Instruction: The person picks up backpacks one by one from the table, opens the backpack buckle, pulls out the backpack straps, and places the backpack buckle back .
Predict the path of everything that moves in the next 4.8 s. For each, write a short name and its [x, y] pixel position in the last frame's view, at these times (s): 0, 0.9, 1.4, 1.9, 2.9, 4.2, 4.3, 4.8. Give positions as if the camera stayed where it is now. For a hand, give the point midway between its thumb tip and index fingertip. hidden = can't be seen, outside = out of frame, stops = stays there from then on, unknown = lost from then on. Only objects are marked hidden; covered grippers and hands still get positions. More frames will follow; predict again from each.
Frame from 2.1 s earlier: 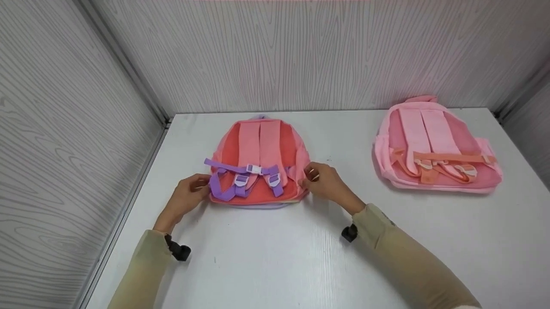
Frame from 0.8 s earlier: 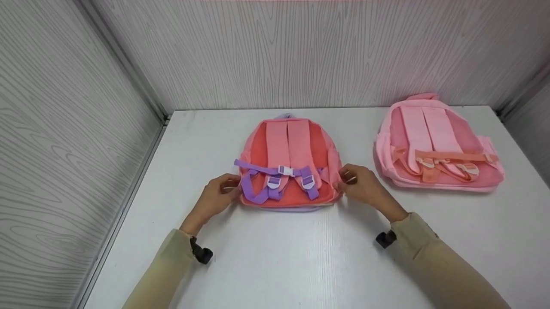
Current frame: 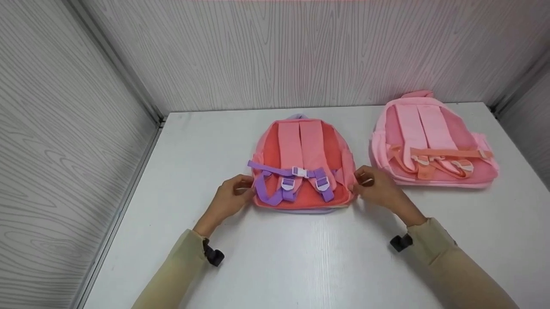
coral backpack with purple straps: [302, 165] [317, 165] stops
left hand: [254, 181] [268, 182] [263, 177] [271, 159] [309, 168] stops
right hand: [348, 180] [363, 180] [363, 173] [347, 159] [313, 171] stops

